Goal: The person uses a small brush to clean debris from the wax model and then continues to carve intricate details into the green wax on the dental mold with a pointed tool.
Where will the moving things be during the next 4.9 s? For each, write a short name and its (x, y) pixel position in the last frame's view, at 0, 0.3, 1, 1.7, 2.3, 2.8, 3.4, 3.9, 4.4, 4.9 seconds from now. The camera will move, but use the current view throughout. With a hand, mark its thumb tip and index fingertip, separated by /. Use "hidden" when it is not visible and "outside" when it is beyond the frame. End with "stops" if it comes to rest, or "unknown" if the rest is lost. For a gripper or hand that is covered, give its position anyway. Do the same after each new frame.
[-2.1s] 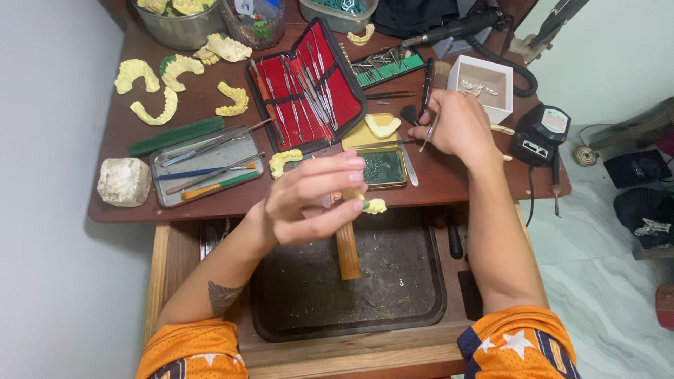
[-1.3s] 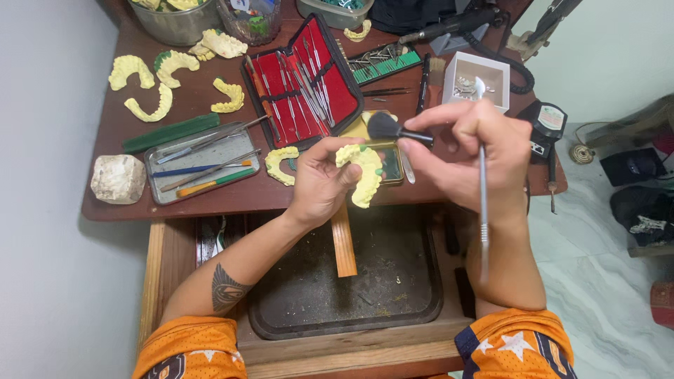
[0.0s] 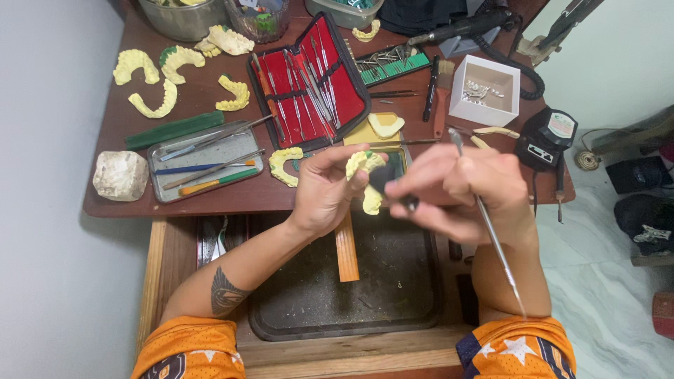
yellow dental mold with green wax teeth: (368, 177) (370, 178) (365, 177) (367, 180) (366, 171) (367, 170) (370, 189) (376, 227) (380, 222) (383, 219)
small black dusting brush: (391, 185) (421, 203) (392, 192) (421, 153) (409, 206) (421, 107) (414, 123) stops
pointed metal wax carving tool: (488, 221) (517, 214) (496, 223) (527, 199) (510, 240) (433, 142) (483, 217) (499, 258) (494, 252) (500, 259)
left hand: (366, 174)/(366, 149) (363, 176)/(367, 150) (367, 174)/(366, 153) (367, 172)/(376, 156) (364, 169)/(371, 152) (361, 157)/(360, 137) (361, 194)/(343, 183) (358, 249)/(352, 225) (368, 249)/(360, 230) (369, 242)/(360, 228)
right hand: (404, 200)/(457, 212) (411, 214)/(499, 194) (387, 216)/(429, 196) (419, 171)/(498, 186) (404, 230)/(468, 215) (420, 115)/(443, 107) (389, 202)/(457, 210) (390, 237)/(471, 241) (391, 233)/(468, 235) (393, 233)/(472, 241)

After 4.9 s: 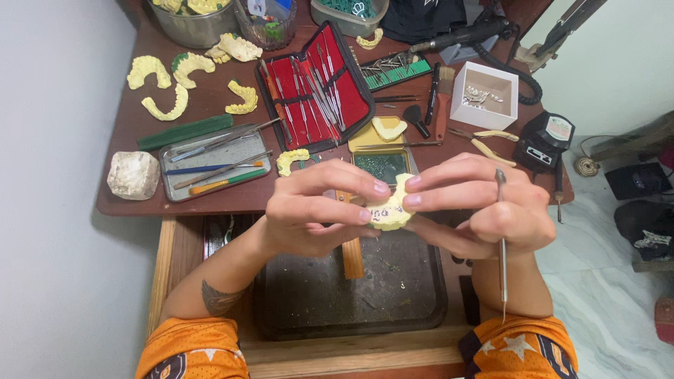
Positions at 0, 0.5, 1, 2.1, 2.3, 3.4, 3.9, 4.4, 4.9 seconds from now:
yellow dental mold with green wax teeth: (391, 210) (391, 212) (394, 215) (393, 227) (392, 228) (396, 235) (393, 234) (393, 238) (383, 204)
pointed metal wax carving tool: (502, 244) (503, 253) (495, 271) (499, 283) (499, 286) (499, 297) (494, 291) (492, 288) (509, 255)
left hand: (377, 232)/(369, 217) (374, 228)/(369, 212) (376, 244)/(364, 226) (380, 262)/(366, 242) (381, 264)/(365, 244) (385, 270)/(369, 254) (383, 269)/(371, 253) (383, 270)/(368, 254) (362, 220)/(352, 203)
right hand: (400, 223)/(475, 229) (400, 225)/(479, 237) (408, 224)/(478, 245) (396, 234)/(476, 264) (395, 237)/(477, 273) (410, 248)/(480, 287) (415, 252)/(477, 283) (408, 248)/(479, 284) (408, 227)/(483, 239)

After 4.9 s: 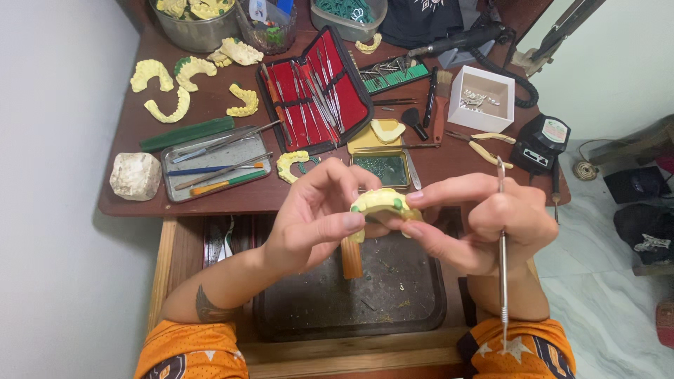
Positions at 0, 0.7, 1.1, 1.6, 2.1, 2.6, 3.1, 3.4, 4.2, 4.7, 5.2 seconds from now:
yellow dental mold with green wax teeth: (380, 204) (392, 213) (392, 213) (392, 211) (392, 228) (391, 233) (386, 231) stops
pointed metal wax carving tool: (503, 254) (520, 243) (521, 247) (512, 252) (502, 264) (500, 268) (502, 277) (502, 278) (501, 278) (499, 275) (494, 270)
left hand: (360, 220)/(350, 203) (368, 242)/(360, 220) (370, 241)/(359, 221) (372, 242)/(359, 220) (372, 257)/(363, 233) (361, 249)/(361, 234) (351, 237)/(352, 218) (356, 232)/(357, 213) (354, 228)/(350, 220) (352, 230)/(351, 225) (353, 230)/(351, 231)
right hand: (405, 227)/(479, 239) (421, 222)/(496, 230) (423, 223)/(499, 231) (418, 219)/(486, 234) (412, 231)/(481, 247) (413, 244)/(480, 248) (408, 247)/(483, 259) (411, 246)/(484, 260) (413, 243)/(485, 260) (407, 242)/(484, 259) (409, 236)/(478, 253)

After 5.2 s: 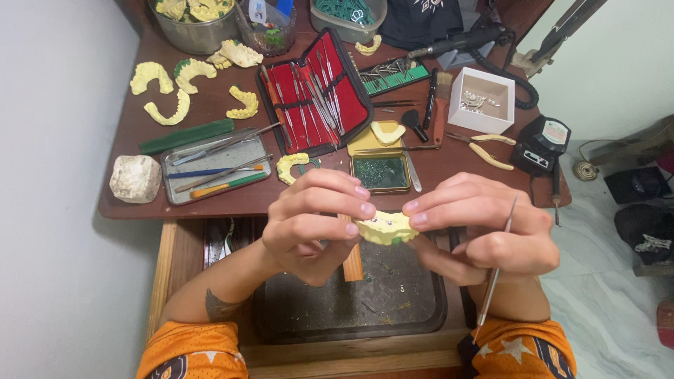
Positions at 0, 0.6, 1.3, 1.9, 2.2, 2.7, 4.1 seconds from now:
pointed metal wax carving tool: (495, 272) (502, 270) (499, 268) (499, 269) (499, 268) (498, 269) (507, 258)
left hand: (353, 232)/(352, 233) (360, 247)/(352, 235) (362, 253)/(353, 236) (361, 254)/(355, 237) (363, 254)/(355, 237) (363, 254)/(355, 237) (377, 266)/(358, 225)
right hand: (409, 238)/(478, 255) (411, 249)/(484, 249) (411, 246)/(485, 251) (410, 246)/(489, 253) (409, 247)/(487, 252) (407, 246)/(486, 253) (411, 218)/(488, 237)

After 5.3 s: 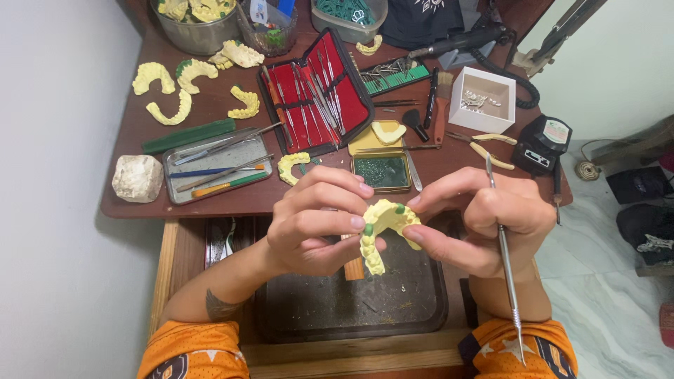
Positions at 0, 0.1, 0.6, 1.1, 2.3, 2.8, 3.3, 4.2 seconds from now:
yellow dental mold with green wax teeth: (384, 223) (384, 223) (385, 225) (385, 225) (385, 226) (385, 225) (388, 209) (388, 217)
pointed metal wax carving tool: (505, 258) (505, 259) (504, 260) (504, 261) (505, 263) (506, 262) (498, 256) (486, 261)
left hand: (380, 245)/(357, 226) (379, 244)/(359, 226) (381, 244)/(359, 229) (380, 244)/(360, 229) (378, 244)/(361, 232) (375, 242)/(360, 230) (344, 222)/(351, 191) (387, 234)/(370, 226)
right hand: (404, 232)/(481, 239) (404, 234)/(480, 240) (403, 234)/(481, 240) (403, 235)/(482, 239) (403, 237)/(484, 240) (402, 236)/(484, 239) (409, 219)/(485, 240) (402, 233)/(475, 251)

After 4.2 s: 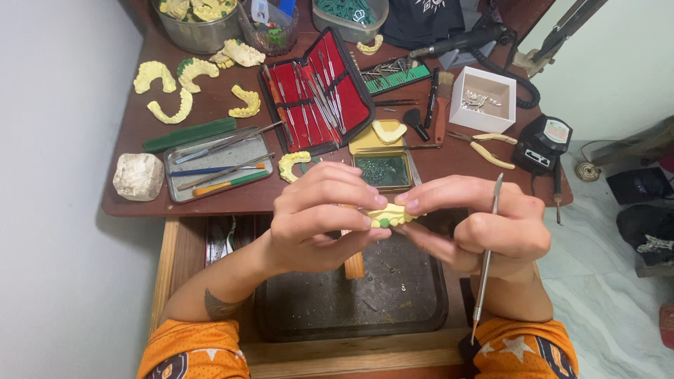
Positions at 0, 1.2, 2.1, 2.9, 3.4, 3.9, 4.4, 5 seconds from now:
yellow dental mold with green wax teeth: (389, 216) (392, 229) (392, 230) (392, 232) (391, 233) (395, 236) (392, 242) (394, 248)
pointed metal wax carving tool: (487, 259) (487, 269) (487, 269) (488, 272) (489, 271) (497, 271) (501, 264) (505, 268)
left hand: (387, 232)/(370, 225) (386, 249)/(370, 246) (385, 250)/(371, 245) (386, 253)/(371, 247) (386, 250)/(369, 247) (383, 262)/(368, 244) (369, 259)/(370, 242) (364, 248)/(372, 241)
right hand: (402, 232)/(476, 249) (402, 236)/(474, 251) (403, 236)/(475, 251) (402, 238)/(474, 254) (401, 242)/(478, 254) (400, 251)/(474, 258) (405, 250)/(489, 255) (406, 245)/(490, 250)

